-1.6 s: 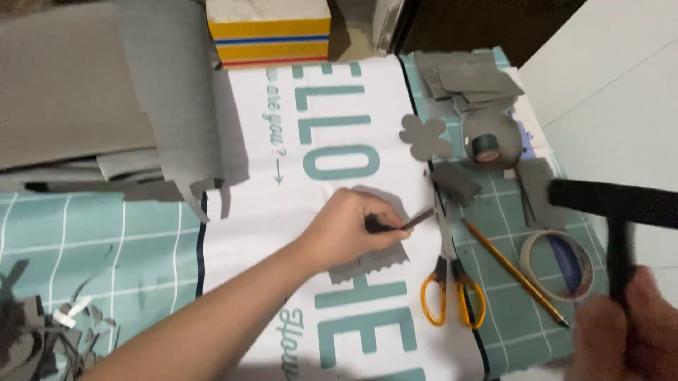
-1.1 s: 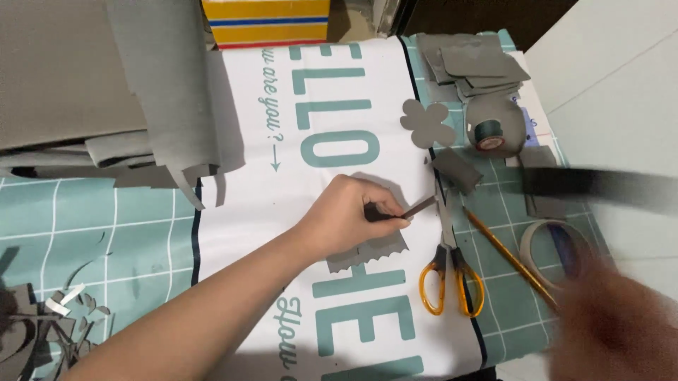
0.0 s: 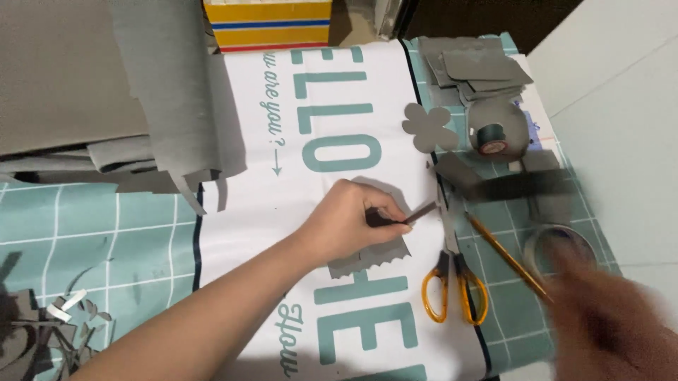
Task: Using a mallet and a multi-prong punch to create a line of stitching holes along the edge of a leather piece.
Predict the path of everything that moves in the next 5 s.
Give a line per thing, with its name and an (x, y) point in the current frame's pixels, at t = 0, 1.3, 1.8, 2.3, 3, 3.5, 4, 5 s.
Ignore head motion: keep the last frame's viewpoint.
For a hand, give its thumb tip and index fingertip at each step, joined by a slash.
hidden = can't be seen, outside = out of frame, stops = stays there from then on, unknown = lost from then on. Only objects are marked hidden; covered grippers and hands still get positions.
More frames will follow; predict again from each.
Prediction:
black hammer: (549, 233) (573, 237) (530, 232) (494, 242) (608, 245) (649, 255) (569, 239) (537, 236)
right hand: (557, 283)/(551, 272) (569, 317)/(577, 279) (564, 271)/(563, 291) (526, 282)/(529, 258) (580, 358)/(589, 330) (582, 279)/(565, 312) (543, 269)/(555, 289) (514, 289)/(508, 251)

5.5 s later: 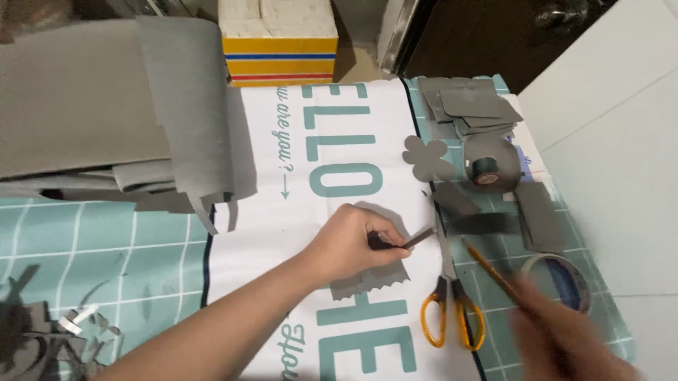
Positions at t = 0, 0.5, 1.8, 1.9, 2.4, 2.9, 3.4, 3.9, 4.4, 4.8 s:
black hammer: (500, 265) (483, 269) (473, 241) (481, 238) (497, 235) (493, 232) (511, 237) (480, 222) (488, 188) (516, 159)
metal multi-prong punch: (416, 239) (414, 238) (433, 271) (436, 270) (437, 267) (440, 268) (460, 278) (446, 263) (450, 243) (446, 223)
gray leather piece with scalloped edge: (369, 277) (369, 277) (382, 273) (384, 271) (387, 272) (387, 271) (381, 262) (372, 260) stops
left hand: (409, 253)/(406, 251) (409, 253)/(406, 250) (414, 251)/(411, 251) (417, 253)/(420, 246) (417, 250)/(424, 247) (412, 249)/(419, 243) (401, 242)/(397, 238) (385, 214)/(385, 215) (388, 243)/(390, 225) (389, 233)/(391, 229)
right hand: (491, 309)/(488, 276) (505, 301)/(505, 268) (448, 285)/(462, 300) (449, 280)/(464, 296) (448, 279)/(472, 297) (450, 278)/(477, 295) (472, 285)/(506, 296) (448, 275)/(485, 281) (445, 245)/(486, 248) (448, 217)/(489, 212)

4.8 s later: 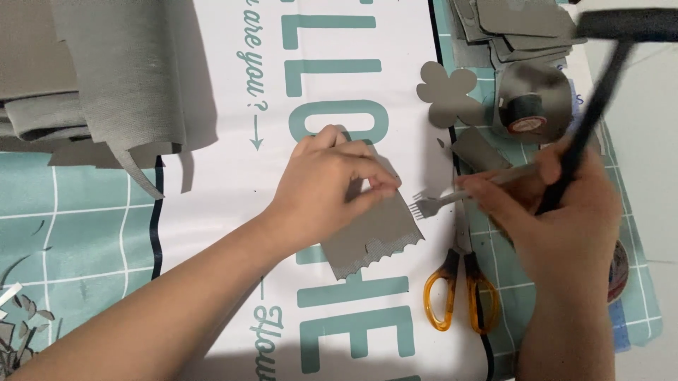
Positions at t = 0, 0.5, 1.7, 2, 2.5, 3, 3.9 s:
black hammer: (596, 104) (571, 107) (579, 123) (572, 130) (561, 124) (552, 122) (571, 125)
metal multi-prong punch: (471, 190) (459, 186) (460, 191) stops
right hand: (475, 183)/(537, 180) (463, 171)/(514, 166) (455, 181)/(514, 188) (450, 184)/(510, 194) (453, 176)/(507, 186) (448, 176)/(497, 192) (459, 175)/(507, 191)

